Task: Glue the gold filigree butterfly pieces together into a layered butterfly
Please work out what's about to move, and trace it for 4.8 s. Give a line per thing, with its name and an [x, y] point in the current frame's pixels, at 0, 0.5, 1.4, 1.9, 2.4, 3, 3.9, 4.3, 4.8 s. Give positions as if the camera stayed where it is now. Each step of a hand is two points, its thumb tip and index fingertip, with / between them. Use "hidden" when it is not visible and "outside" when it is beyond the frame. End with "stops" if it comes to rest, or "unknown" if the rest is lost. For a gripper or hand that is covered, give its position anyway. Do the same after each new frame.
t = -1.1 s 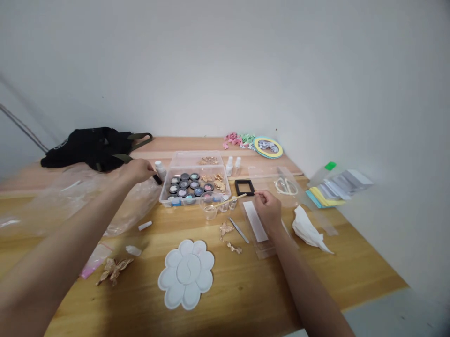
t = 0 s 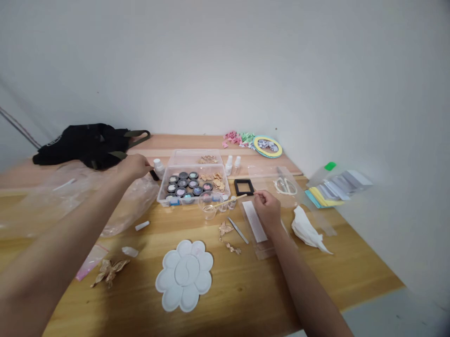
left hand: [154, 168]/[147, 171] [156, 172]/[149, 176] [154, 175]/[161, 174] [154, 172]/[162, 173] [149, 164]/[157, 161] [161, 159]/[162, 159] [164, 172]/[155, 175] [160, 169]/[153, 171] [178, 226]/[180, 223]
right hand: [257, 196]/[253, 195] [257, 196]/[253, 195] [257, 196]/[253, 195] [257, 197]/[252, 195] [256, 197]/[252, 196] [256, 196]/[252, 196] [256, 197]/[252, 196] [255, 198]/[250, 194] [224, 209]/[218, 196]

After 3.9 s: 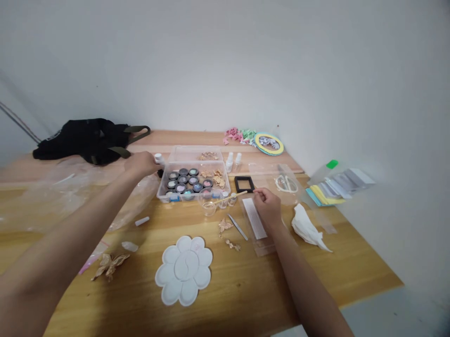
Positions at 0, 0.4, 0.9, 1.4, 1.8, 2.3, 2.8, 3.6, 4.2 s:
small glass jar with silver cap: [233, 199] [233, 199] [233, 199] [231, 196] [237, 189] [235, 169] [238, 171] stops
small glass jar with silver cap: [225, 198] [225, 198] [225, 198] [225, 198] [225, 198] [225, 198] [225, 198] [222, 200] [232, 178]
left hand: [164, 168]/[155, 171] [160, 164]/[152, 167] [178, 222]/[179, 219] [180, 234]/[188, 230] stops
right hand: [257, 194]/[252, 193] [255, 195]/[250, 191] [224, 206]/[218, 192] [230, 199]/[223, 192] [239, 190]/[230, 184] [236, 172]/[229, 168] [240, 171]/[235, 168] [230, 197]/[224, 191] [238, 176]/[233, 173]

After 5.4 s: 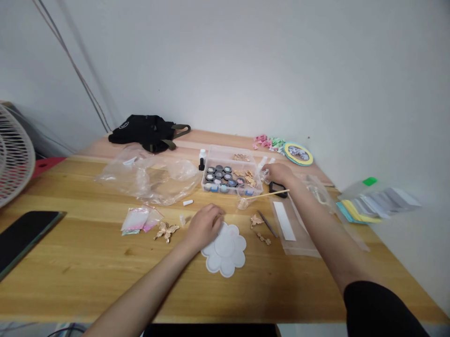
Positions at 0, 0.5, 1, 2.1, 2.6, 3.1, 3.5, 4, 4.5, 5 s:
crumpled white tissue: [340, 237] [340, 237] [340, 237] [340, 237] [333, 234] [338, 236] [316, 188] [286, 192] [277, 185] [273, 183]
right hand: [269, 178]/[262, 171] [267, 176]/[263, 172] [273, 171]/[271, 172] [337, 192]/[335, 190] [330, 234]/[331, 232] [338, 243]/[333, 244] [319, 195]/[310, 196] [286, 181]/[284, 187] [265, 170]/[269, 177] [262, 169]/[267, 171]

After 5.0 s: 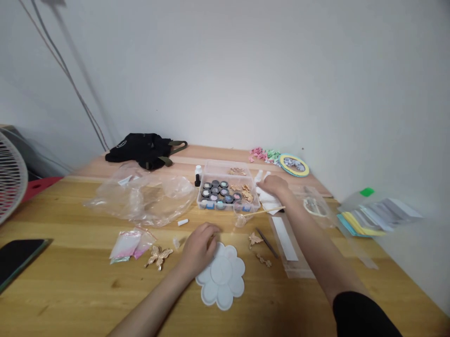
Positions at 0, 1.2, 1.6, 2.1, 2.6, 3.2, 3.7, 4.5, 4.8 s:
small glass jar with silver cap: hidden [229, 249] [214, 231] [213, 234] [226, 243] [238, 260] [233, 267] [230, 234] [231, 229]
crumpled white tissue: [269, 198] [262, 306] [251, 254] [233, 268] [250, 289] outside outside [247, 267] [245, 261]
left hand: [213, 237]/[221, 235] [264, 282]/[254, 256] [239, 260]/[235, 229] [231, 275]/[227, 255] [242, 288]/[250, 251] [253, 317]/[268, 263] outside/[260, 306] [249, 255]/[224, 206] [248, 255]/[215, 206]
right hand: [258, 183]/[264, 185] [235, 257]/[251, 258] [258, 214]/[252, 212] [225, 241]/[215, 231] [225, 279]/[220, 229] [229, 312]/[226, 292] [250, 290]/[255, 299] [239, 276]/[227, 273] [236, 265]/[262, 237]

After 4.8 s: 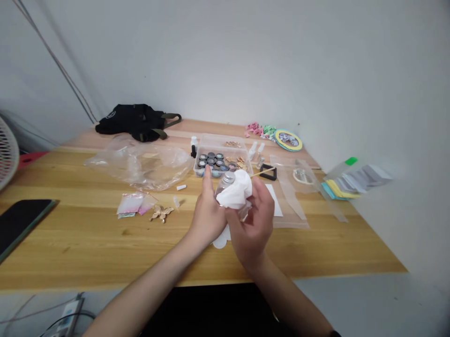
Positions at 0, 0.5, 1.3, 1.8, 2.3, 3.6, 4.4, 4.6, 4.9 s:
crumpled white tissue: [236, 192] [234, 195] [231, 196] [232, 189] [232, 191] [240, 188] [230, 186] [226, 188] [226, 188]
left hand: [240, 202]/[210, 167] [232, 212]/[239, 193] [231, 222]/[225, 214] [236, 203]/[219, 171] [243, 212]/[242, 202] [248, 210]/[243, 188] [241, 198]/[235, 172] [237, 188]/[217, 164] unknown
right hand: [229, 206]/[251, 179] [226, 200]/[226, 178] [224, 202]/[220, 183] [224, 197]/[224, 175] [226, 198]/[221, 177] [234, 193]/[229, 174] [222, 192]/[219, 169] stops

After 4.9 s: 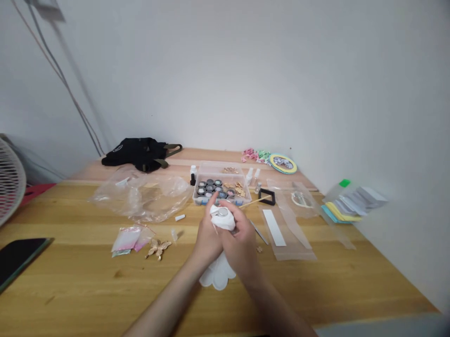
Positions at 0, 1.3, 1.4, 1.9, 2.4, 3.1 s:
small glass jar with silver cap: [221, 216] [222, 220] [223, 221] [224, 216] [225, 222] [227, 227]
crumpled white tissue: [223, 220] [222, 223] [224, 223] [223, 219] [223, 226] [224, 230]
right hand: [216, 225]/[216, 203] [219, 228]/[217, 203] [218, 230]/[215, 205] [220, 225]/[218, 201] [218, 235]/[214, 208] [224, 241]/[214, 210]

